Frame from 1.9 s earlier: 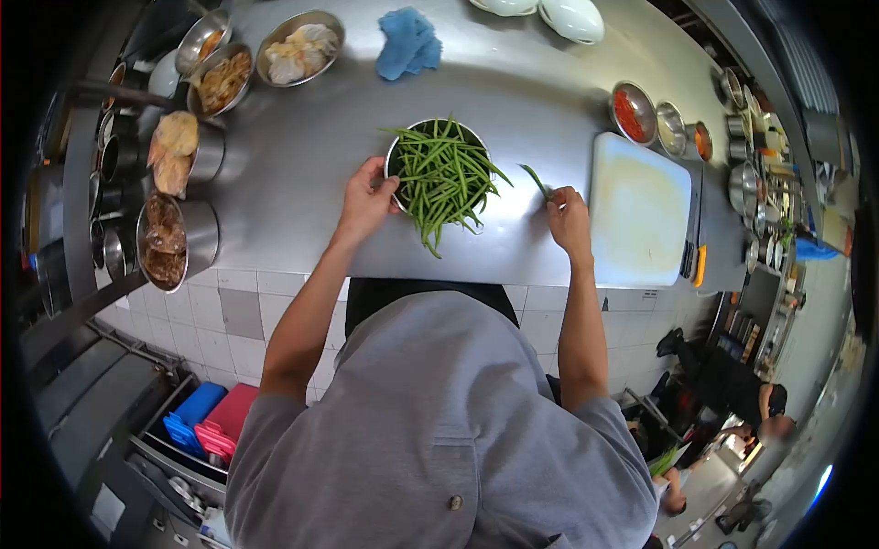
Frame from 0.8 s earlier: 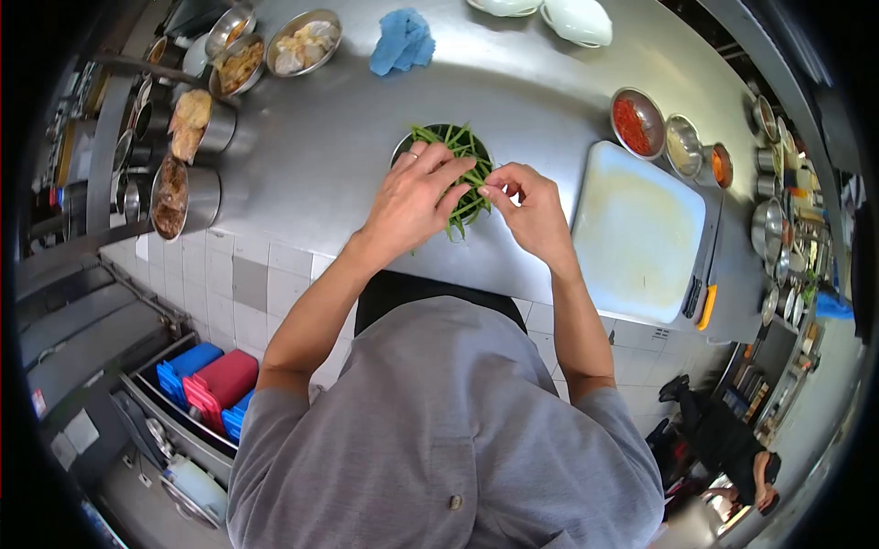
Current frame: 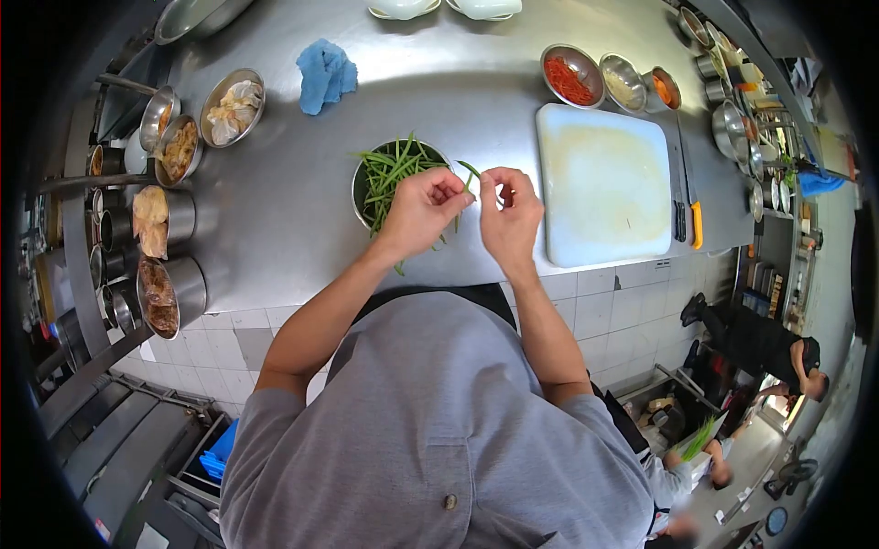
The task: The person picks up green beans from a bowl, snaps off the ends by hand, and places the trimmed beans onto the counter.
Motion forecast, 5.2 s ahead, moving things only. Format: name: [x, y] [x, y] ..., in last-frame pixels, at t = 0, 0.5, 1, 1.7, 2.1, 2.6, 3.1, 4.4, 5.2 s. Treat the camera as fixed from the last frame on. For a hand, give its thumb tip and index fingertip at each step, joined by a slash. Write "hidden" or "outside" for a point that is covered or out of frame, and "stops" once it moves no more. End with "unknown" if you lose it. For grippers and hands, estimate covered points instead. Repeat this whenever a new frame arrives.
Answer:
green bean: [468, 183] [471, 185] [481, 201] [300, 220] [299, 227] [295, 242] stops
green bean: hidden hidden hidden [443, 185] [464, 188] [434, 202] [424, 199] [437, 203] [436, 198]
left hand: [470, 198]/[463, 198] [447, 153]/[446, 153] [465, 212]/[461, 208] [311, 209]/[307, 206] [355, 197]/[351, 181] [394, 197]/[398, 190] [406, 189]/[409, 187] [432, 190]/[445, 185] [420, 206]/[425, 194]
right hand: [486, 179]/[489, 178] [476, 198]/[473, 189] [497, 181]/[492, 184] [460, 191]/[463, 187] [486, 194]/[487, 186] [472, 205]/[474, 193] [456, 212]/[459, 210] [461, 205]/[462, 206] [458, 201]/[461, 189]

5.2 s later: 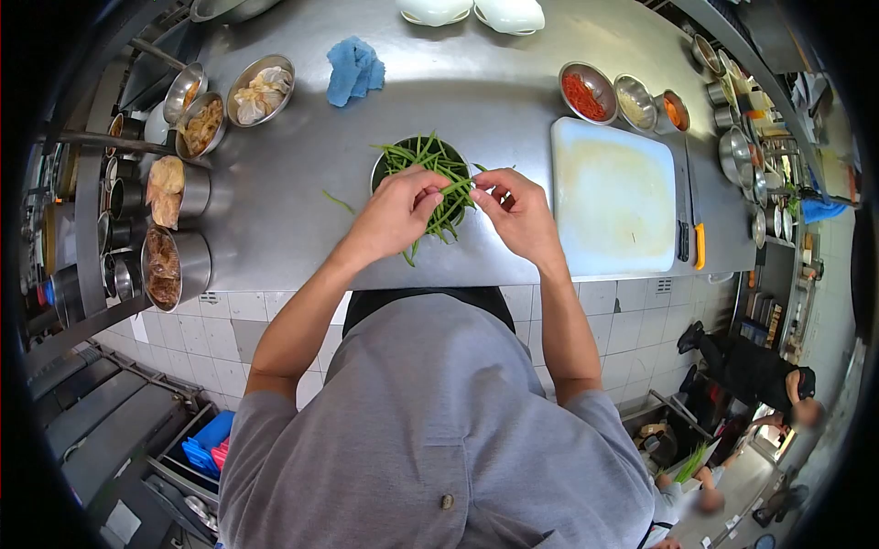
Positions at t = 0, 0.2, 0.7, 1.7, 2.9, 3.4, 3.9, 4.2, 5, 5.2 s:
green bean: [457, 185] [457, 198] [458, 220] [377, 178] [317, 194] stops
green bean: hidden hidden hidden hidden [429, 177] [445, 192] [442, 186] [427, 183] [392, 160] [394, 160]
left hand: [439, 195]/[445, 185] [438, 209]/[446, 197] [441, 230]/[450, 222] [381, 197]/[375, 193] [436, 181]/[440, 178] [434, 199]/[438, 190] [442, 197]/[446, 197] [420, 173]/[430, 174] [373, 157]/[383, 148] [377, 160]/[389, 149]
right hand: [477, 194]/[479, 183] [474, 196]/[476, 192] [478, 208]/[474, 218] [513, 194]/[514, 197] [443, 200]/[442, 198] [464, 188]/[459, 181] [451, 181]/[449, 182] [455, 180]/[452, 181] [431, 177]/[425, 182] [433, 178]/[426, 186]

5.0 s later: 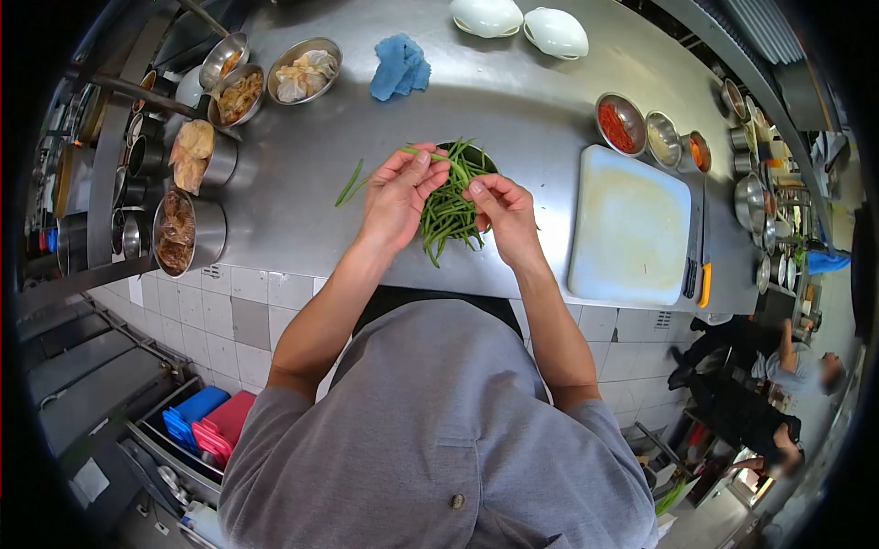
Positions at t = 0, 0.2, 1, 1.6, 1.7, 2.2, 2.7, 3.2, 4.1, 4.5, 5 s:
green bean: [442, 161] [444, 161] [456, 201] [384, 190] [369, 188] [357, 181] stops
green bean: hidden hidden hidden hidden hidden hidden [457, 158] [497, 178] [485, 176] [493, 176] [501, 217]
left hand: [421, 154]/[431, 148] [425, 158]/[437, 150] [456, 206]/[463, 193] [387, 185]/[383, 177] [374, 184]/[369, 177] [437, 163]/[432, 156] [447, 165]/[445, 160] [467, 184]/[477, 175] [471, 172]/[476, 169] [474, 167]/[481, 162] [493, 215]/[504, 208]
right hand: [473, 184]/[466, 187] [474, 185]/[466, 191] [469, 221]/[468, 226] [533, 210]/[536, 210] [535, 211]/[540, 208] [527, 209]/[531, 205] [525, 209]/[528, 202] [512, 192]/[514, 179] [524, 194]/[524, 197] [507, 202]/[500, 198] [490, 223]/[491, 230]

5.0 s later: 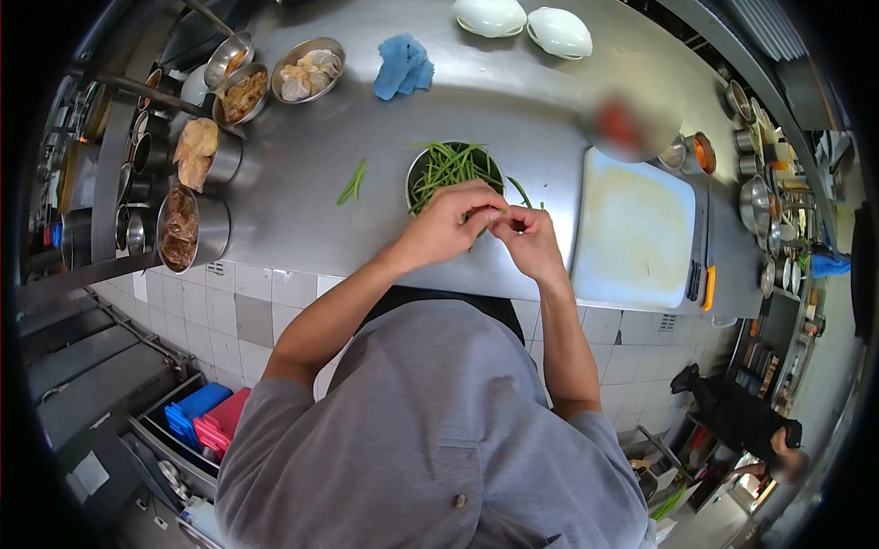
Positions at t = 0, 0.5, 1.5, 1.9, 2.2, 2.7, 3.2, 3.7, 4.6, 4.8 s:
green bean: [500, 215] [472, 204] [360, 181] stops
green bean: hidden hidden [470, 154] [510, 183] [503, 189] [510, 213] [496, 173] [479, 156] [490, 196] [485, 195]
left hand: [493, 214]/[504, 207] [484, 201]/[489, 193] [461, 158]/[462, 152] [487, 185]/[495, 178] [482, 191]/[488, 184] [508, 216]/[506, 214] [482, 163]/[488, 159] [475, 156]/[481, 152] [489, 207]/[489, 195] [485, 204]/[483, 192]
right hand: [491, 222]/[491, 229] [509, 216]/[513, 220] [534, 212]/[539, 203] [535, 195]/[540, 177] [519, 197]/[525, 192] [525, 186]/[518, 189] [534, 193]/[533, 197] [510, 195]/[510, 189] [526, 189]/[517, 188] [503, 197]/[496, 198]

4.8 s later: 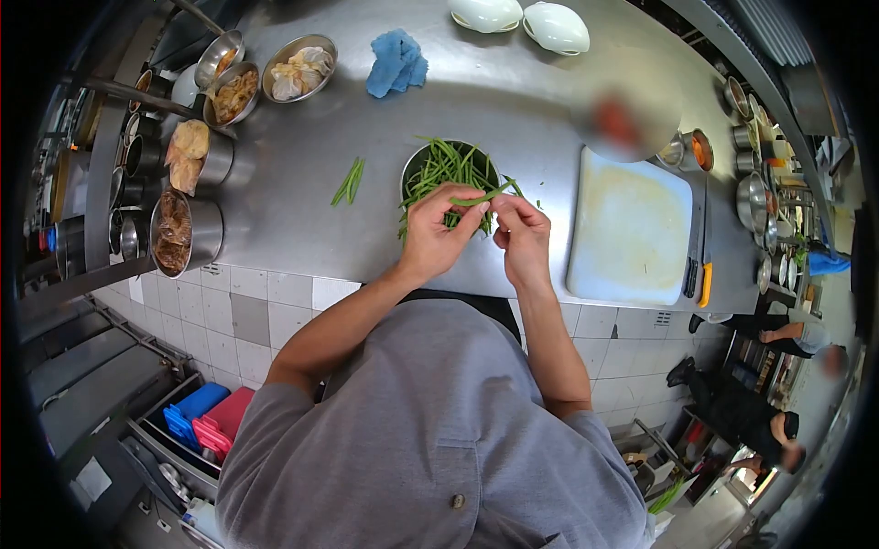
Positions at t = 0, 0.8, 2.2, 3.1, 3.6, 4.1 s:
green bean: [482, 198] [354, 177] [360, 196] stops
green bean: hidden [478, 205] [482, 203] [481, 208] [458, 211] [445, 194]
left hand: [481, 207]/[479, 194] [358, 183]/[350, 177] [475, 205]/[475, 197] [474, 212]/[484, 203] [448, 178]/[452, 176] [428, 162]/[428, 151]
right hand: [500, 199]/[492, 200] [487, 207]/[493, 200] [491, 204]/[491, 189] [497, 200]/[492, 207] [488, 207]/[481, 213] [465, 206]/[460, 207]

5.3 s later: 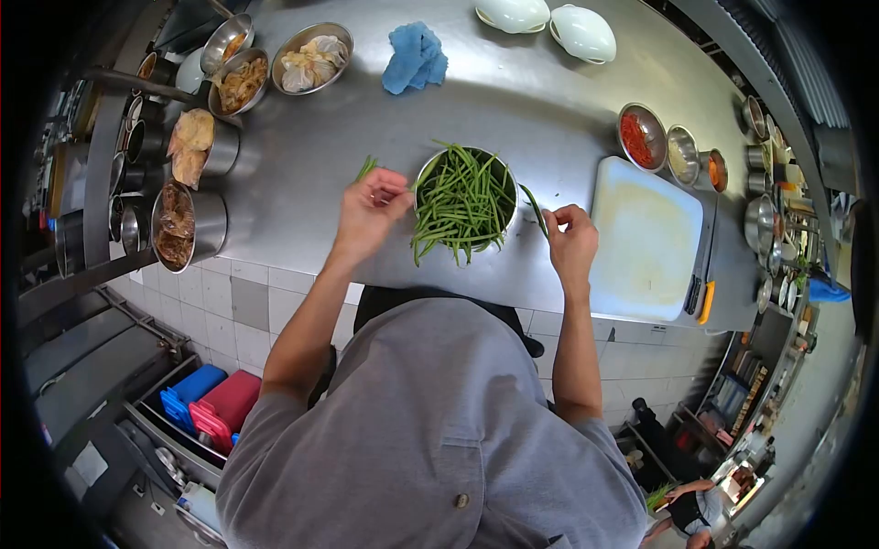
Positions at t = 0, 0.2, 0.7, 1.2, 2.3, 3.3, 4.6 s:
green bean: [409, 188] [382, 170] [364, 184] [366, 189] [366, 189] [366, 189] hidden
green bean: hidden hidden [480, 176] [489, 175] [454, 181] [479, 205] [375, 181]
left hand: [409, 196]/[405, 184] [377, 185]/[372, 180] [373, 188]/[364, 184] [488, 188]/[488, 182] [456, 181]/[464, 175] [463, 219]/[474, 203] [377, 196]/[375, 183]
right hand: [551, 214]/[557, 216] [550, 212]/[556, 210] [478, 188]/[488, 188] [484, 203]/[478, 203] [506, 199]/[505, 201] [491, 202]/[490, 202] [492, 199]/[488, 186]

